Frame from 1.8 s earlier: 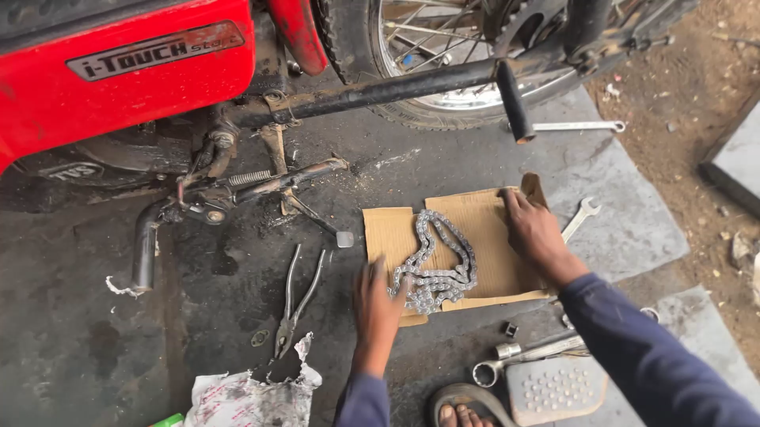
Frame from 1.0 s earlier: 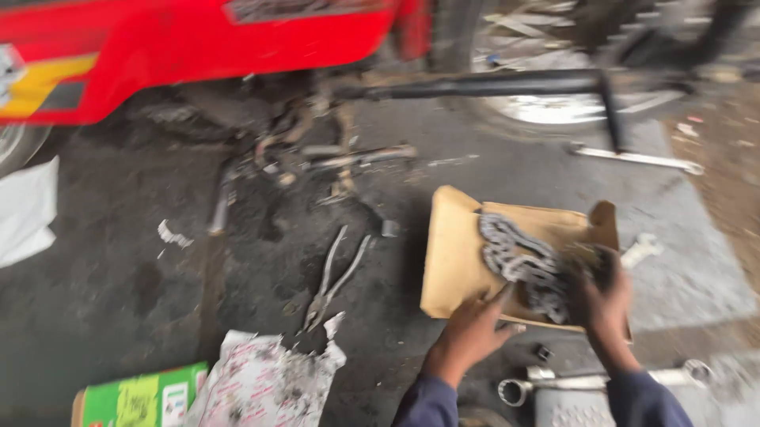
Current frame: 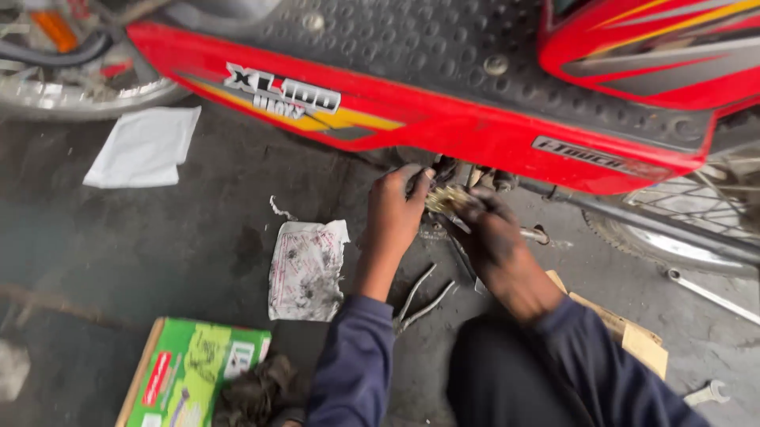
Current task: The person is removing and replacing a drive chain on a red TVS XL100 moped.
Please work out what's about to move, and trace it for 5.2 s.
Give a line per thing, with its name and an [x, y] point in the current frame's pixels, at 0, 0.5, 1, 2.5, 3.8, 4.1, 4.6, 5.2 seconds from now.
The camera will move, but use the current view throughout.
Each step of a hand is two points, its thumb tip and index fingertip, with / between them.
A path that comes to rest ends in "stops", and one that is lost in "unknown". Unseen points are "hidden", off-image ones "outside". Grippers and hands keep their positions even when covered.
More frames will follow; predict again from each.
small brass-coloured sprocket: [446, 199] [425, 152] [427, 151] [426, 145] [430, 133] [429, 132] [430, 129] [435, 136]
left hand: [431, 172]/[423, 175] [412, 145]/[409, 138] [414, 144]/[410, 137] [414, 141]/[412, 136] [413, 134]/[410, 127] [414, 135]/[406, 123] [412, 131]/[408, 119] [412, 137]/[408, 131]
right hand: [469, 209]/[472, 192] [443, 153]/[448, 144] [444, 154]/[452, 144] [444, 152]/[448, 144] [445, 146]/[450, 135] [446, 143]/[453, 133] [444, 144]/[448, 133] [445, 148]/[449, 139]

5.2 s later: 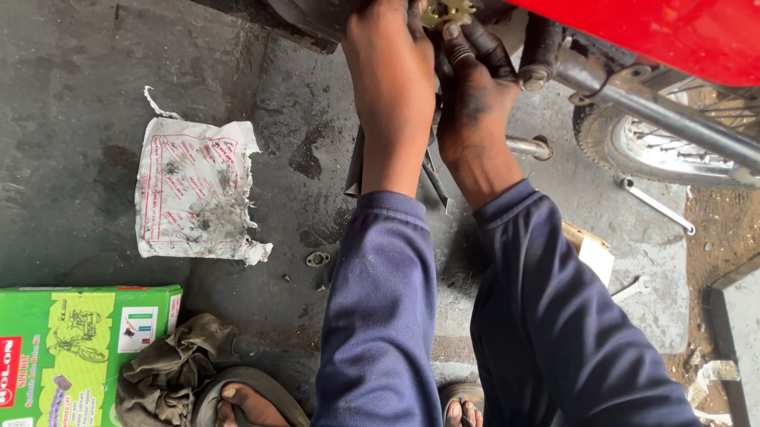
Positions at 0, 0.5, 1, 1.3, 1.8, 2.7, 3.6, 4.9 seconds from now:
small brass-coloured sprocket: [446, 12] [447, 5] [452, 17] outside outside outside stops
left hand: [415, 10]/outside outside [420, 7]/[409, 9] outside outside [470, 26]/outside [458, 27]/outside [457, 29]/outside
right hand: [453, 36]/[459, 22] [455, 30]/[465, 18] [467, 32]/[471, 22] [475, 20]/[484, 14] outside [498, 14]/outside [504, 10]/outside [481, 24]/[485, 16]

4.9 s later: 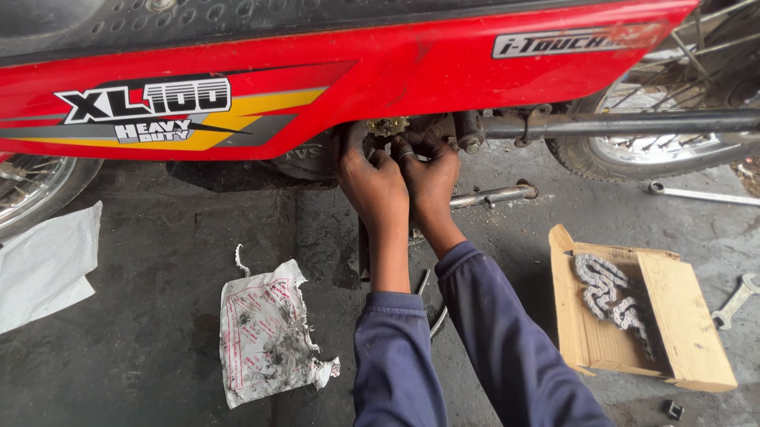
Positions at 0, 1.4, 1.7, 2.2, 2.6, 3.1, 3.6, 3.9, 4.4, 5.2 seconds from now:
small oval metal lock plate: hidden [372, 397] [406, 371] [412, 343] [385, 378] outside outside outside hidden hidden
left hand: [377, 156]/[367, 119] [359, 372]/[353, 359] [338, 350]/[337, 339] [260, 219]/[256, 222] unknown
right hand: [400, 142]/[402, 136] [390, 362]/[377, 336] [401, 338]/[396, 332] [404, 321]/[401, 314] outside/[336, 425] outside outside outside/[302, 426] outside outside

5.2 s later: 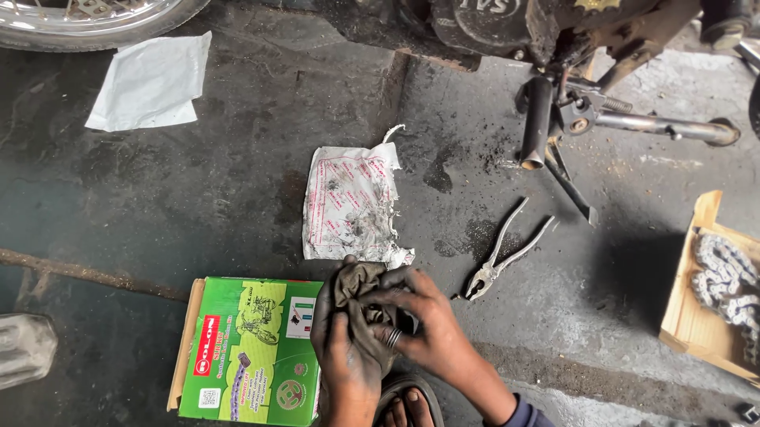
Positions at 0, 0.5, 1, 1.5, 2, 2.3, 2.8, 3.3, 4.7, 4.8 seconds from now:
small oval metal lock plate: hidden hidden [483, 232] [566, 29] [562, 20] [561, 24] [565, 27] [571, 26] stops
dirty olive rag: [363, 308] [377, 326] [380, 341] hidden hidden hidden hidden hidden hidden hidden
left hand: [341, 310]/[343, 268] [357, 332]/[362, 298] unknown
right hand: [375, 336]/[368, 299] [382, 306]/[391, 292] [494, 228]/[488, 215] [575, 45]/[582, 29] [573, 28]/[580, 18] [573, 30]/[579, 22] [573, 33]/[580, 29] [577, 33]/[580, 32] [576, 46]/[604, 32] [572, 39]/[598, 32]

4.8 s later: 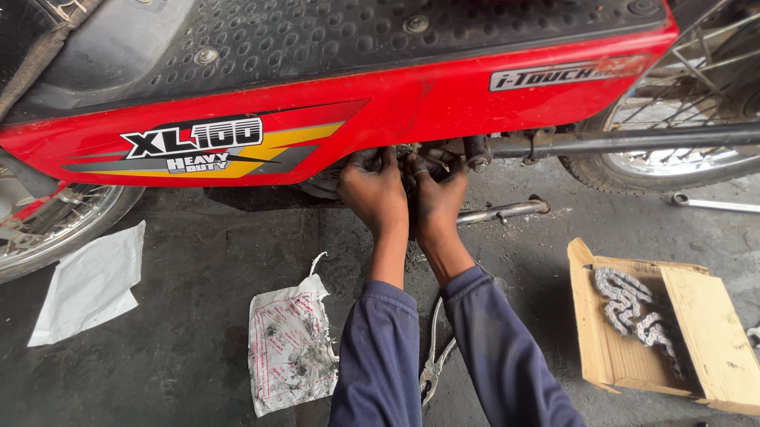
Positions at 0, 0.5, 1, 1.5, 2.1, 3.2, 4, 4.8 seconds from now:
left hand: [389, 146]/[387, 149] [389, 144]/[386, 148] [385, 144]/[385, 149] [379, 159]/[376, 143] [385, 158]/[380, 144] [382, 148]/[378, 141] [385, 150]/[380, 141] [383, 154]/[380, 142]
right hand: [414, 163]/[433, 152] [413, 156]/[432, 153] [415, 152]/[432, 152] [415, 161]/[423, 141] [416, 150]/[422, 142] [415, 150]/[421, 144] stops

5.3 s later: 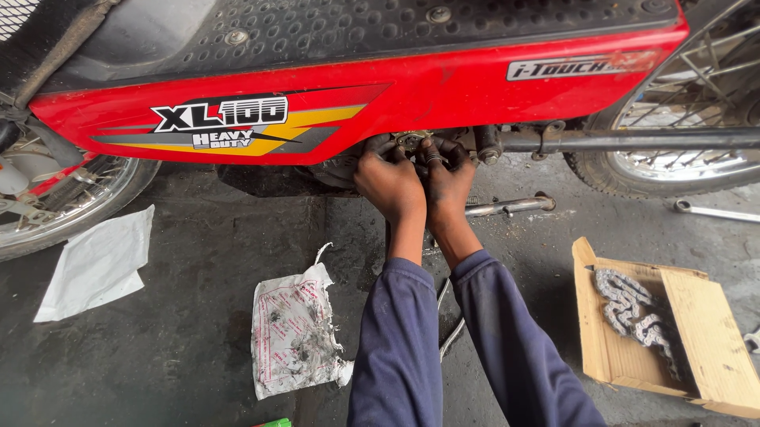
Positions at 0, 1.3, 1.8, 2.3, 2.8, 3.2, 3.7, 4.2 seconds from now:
small dark bolt: hidden hidden hidden [362, 378] [341, 370] [351, 366] hidden hidden
small dark bolt: hidden hidden hidden [396, 384] [410, 375] [428, 311] [437, 196] [418, 155]
left hand: [399, 153]/[395, 138] [400, 150]/[396, 137] [380, 137]/[369, 137] [322, 333]/[314, 339] [366, 376]/[359, 373] [378, 380]/[370, 375] [394, 216]/[392, 198] [371, 186]/[377, 188]
right hand: [427, 143]/[427, 142] [431, 143]/[431, 142] [484, 233]/[488, 220] [415, 388]/[401, 369] [410, 371]/[407, 358] [427, 317]/[428, 321] [437, 204]/[445, 196] [419, 160]/[425, 155]

